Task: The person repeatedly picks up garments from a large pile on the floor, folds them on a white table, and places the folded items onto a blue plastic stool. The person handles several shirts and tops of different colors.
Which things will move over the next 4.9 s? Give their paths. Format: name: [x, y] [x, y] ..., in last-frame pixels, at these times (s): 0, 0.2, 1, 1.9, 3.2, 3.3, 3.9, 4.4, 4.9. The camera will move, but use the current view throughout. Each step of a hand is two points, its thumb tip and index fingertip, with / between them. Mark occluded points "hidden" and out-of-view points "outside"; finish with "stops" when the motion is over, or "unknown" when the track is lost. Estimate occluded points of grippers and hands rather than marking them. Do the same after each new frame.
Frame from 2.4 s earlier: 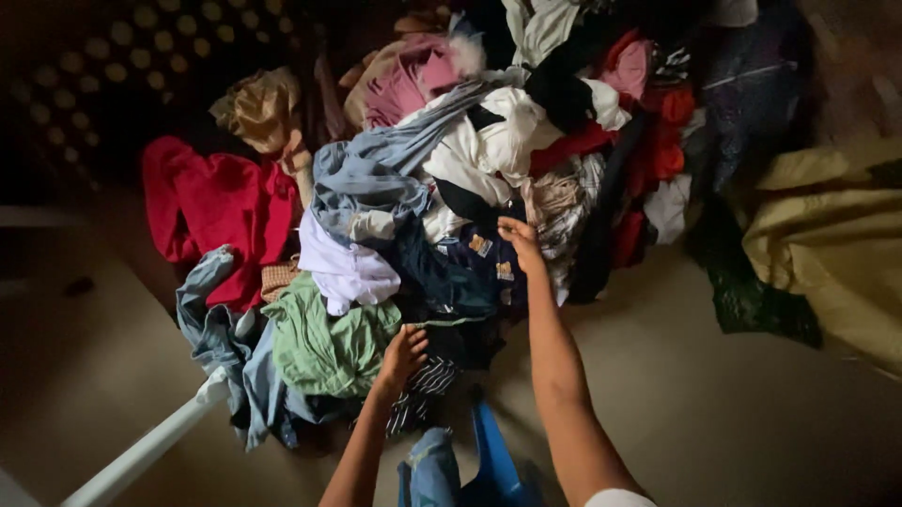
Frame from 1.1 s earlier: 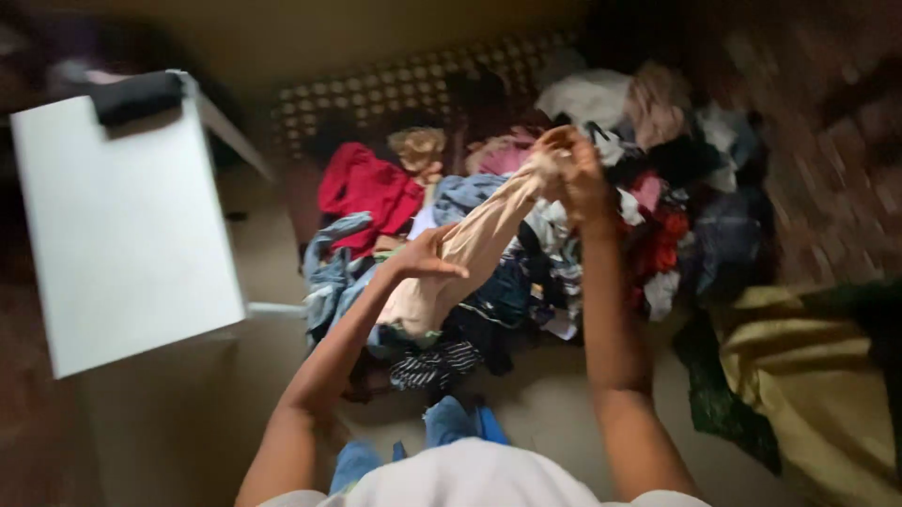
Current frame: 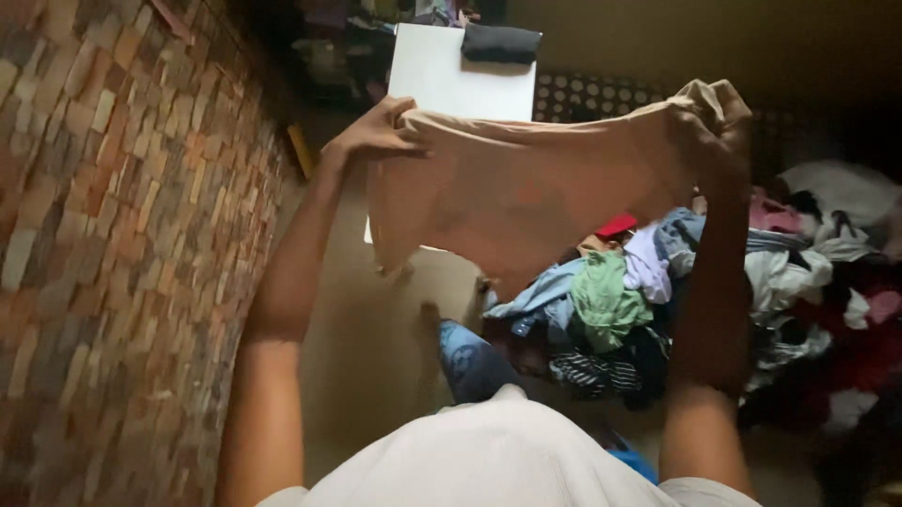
beige T-shirt: [528, 190] [518, 169] [527, 126] [466, 154] [434, 185] [426, 185] [450, 162] [433, 170] [431, 169]
left hand: [433, 152]/[397, 123] [418, 83]/[413, 68] [465, 24]/[458, 22] [428, 130]/[434, 126] [492, 121]/[517, 118] [488, 119]/[508, 116] [508, 86]/[514, 83] [418, 107]/[421, 113] [413, 111]/[412, 114]
right hand: [680, 108]/[696, 113] [620, 125]/[630, 92] [514, 233]/[526, 209] [439, 242]/[444, 254] [511, 230]/[517, 247] [504, 232]/[507, 241] [517, 237]/[526, 235] [397, 236]/[408, 235] [407, 231]/[412, 229]

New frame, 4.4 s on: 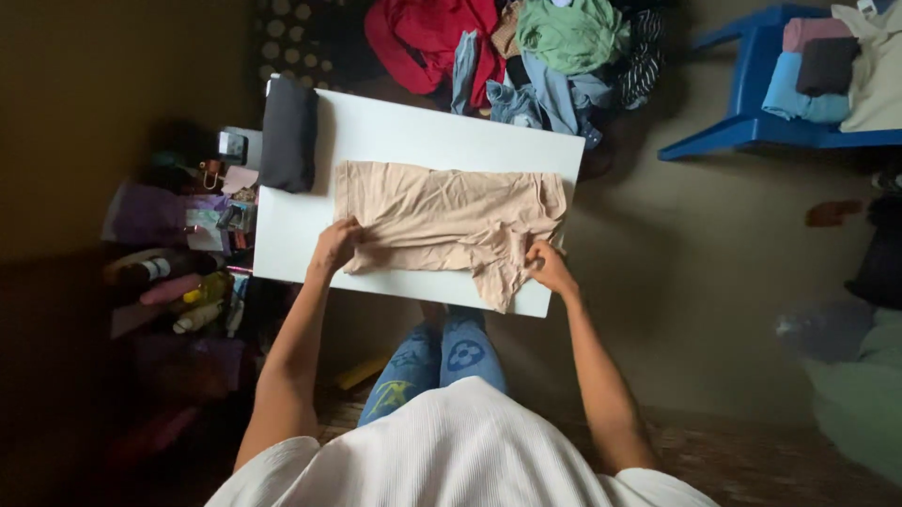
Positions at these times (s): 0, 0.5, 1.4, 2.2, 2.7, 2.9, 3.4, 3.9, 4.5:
beige T-shirt: [451, 223] [451, 225] [440, 227] [435, 233] [438, 226] [437, 228] [438, 228] [436, 226] [431, 221]
left hand: [355, 238]/[363, 235] [366, 244]/[370, 246] [467, 290]/[490, 275] [454, 262]/[455, 247] [466, 265]/[463, 259] [458, 263]/[457, 259] [505, 307]/[519, 270] [487, 271]/[483, 236] [389, 220]/[363, 181]
right hand: [528, 268]/[529, 255] [526, 256]/[528, 251] [488, 287]/[498, 293] [495, 273]/[488, 258] [468, 264]/[470, 257] [457, 266]/[455, 244] [507, 246]/[563, 224] [529, 234]/[555, 224] [479, 216]/[493, 186]

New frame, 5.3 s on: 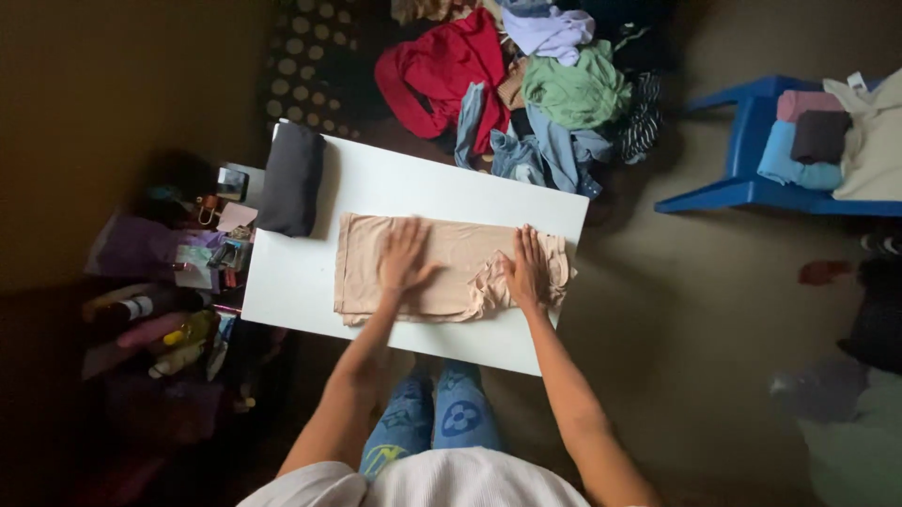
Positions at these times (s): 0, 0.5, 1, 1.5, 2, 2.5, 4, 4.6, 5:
beige T-shirt: [451, 268] [445, 259] [439, 266] [406, 268] [397, 261] [393, 261] [437, 278] [436, 272] [432, 269]
left hand: [440, 264]/[428, 220] [468, 334]/[472, 304] [493, 322]/[498, 280] [376, 264]/[370, 254] [376, 262]/[364, 243] [413, 280]/[396, 230] [430, 263]/[425, 243] [425, 238]/[411, 214] [388, 288]/[423, 282]
right hand: [503, 255]/[515, 227] [528, 278]/[556, 272] [516, 272]/[547, 262] [358, 302]/[376, 258] [404, 290]/[420, 256] [411, 272]/[420, 237] [425, 281]/[437, 256] [425, 302]/[442, 267] [449, 314]/[421, 291]

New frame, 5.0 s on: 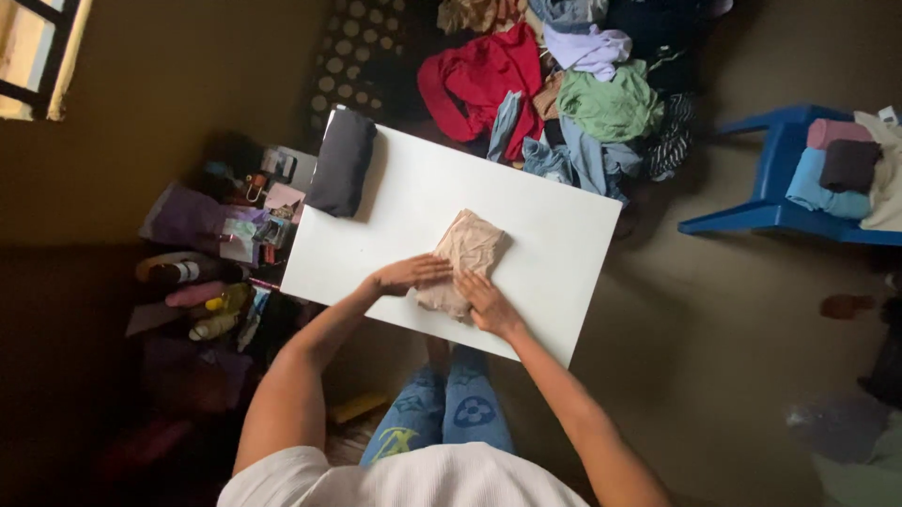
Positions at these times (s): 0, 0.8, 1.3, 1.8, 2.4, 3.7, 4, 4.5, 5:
beige T-shirt: [462, 263] [476, 247] [516, 258] [650, 348] [820, 391] [866, 210] [875, 204] outside outside
left hand: [417, 279]/[453, 274] [466, 250]/[449, 235] [468, 270]/[462, 250] [594, 311]/[599, 305] [776, 338]/[739, 332] [861, 215]/[861, 197] [842, 225]/[847, 204] [816, 173]/[836, 132] [861, 41]/[883, 10]
right hand: [476, 309]/[452, 282] [476, 244]/[512, 236] [509, 252]/[522, 239] [606, 351]/[644, 326] [851, 371]/[814, 380] [867, 208]/[872, 204] [844, 205]/[851, 201] outside outside

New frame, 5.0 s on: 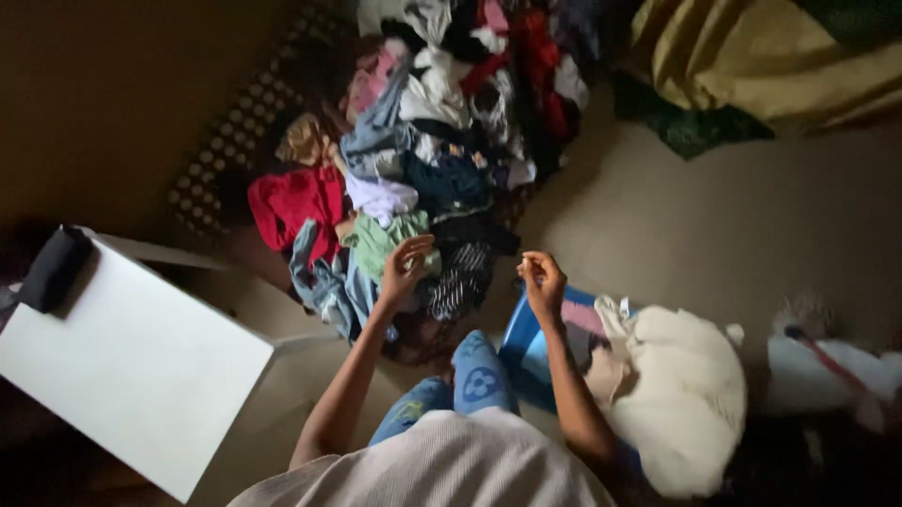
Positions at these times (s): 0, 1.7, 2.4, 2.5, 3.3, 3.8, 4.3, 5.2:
pink T-shirt: [492, 16] [524, 11] outside outside [384, 42] [272, 265] [97, 350] outside
left hand: [424, 251]/[431, 232] [529, 25]/[521, 24] outside outside [344, 182]/[327, 190] [231, 383]/[230, 371] [5, 403]/[3, 386] outside
right hand: [525, 256]/[524, 252] [528, 44]/[531, 38] outside outside outside [318, 141]/[283, 136] [180, 189]/[188, 193] [194, 251]/[200, 251]

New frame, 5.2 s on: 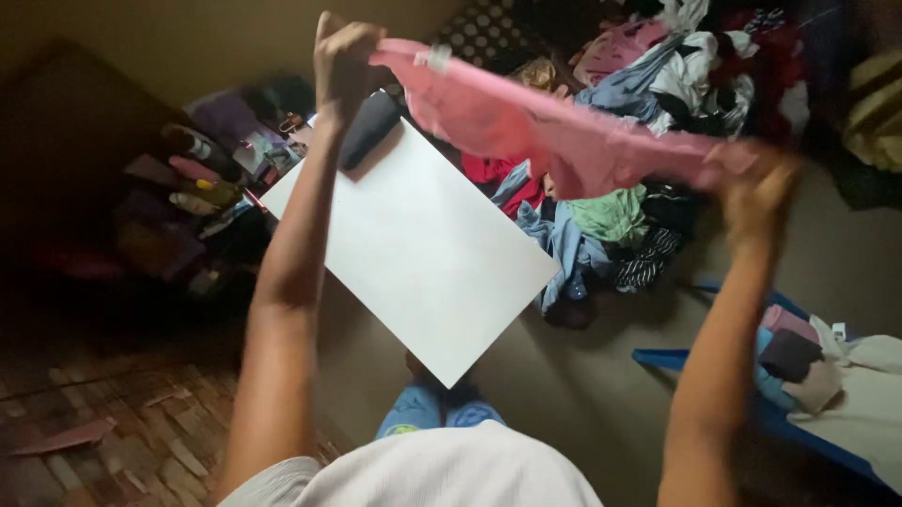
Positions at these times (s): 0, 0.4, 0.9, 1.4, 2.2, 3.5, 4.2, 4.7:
pink T-shirt: [550, 134] [456, 231] [437, 249] [428, 243] [420, 271] [419, 263] [406, 273] [431, 253]
left hand: [380, 51]/[385, 49] [355, 211]/[354, 211] [335, 244]/[335, 241] [422, 271]/[431, 228] [393, 170]/[415, 152] [351, 203]/[351, 209] [379, 241]/[400, 226] [417, 244]/[433, 202]
right hand: [708, 165]/[717, 166] [497, 323]/[513, 329] [430, 377]/[437, 368] [453, 296]/[480, 280] [521, 242]/[528, 241] [464, 354]/[465, 350] [463, 316]/[481, 310] [459, 267]/[494, 258]

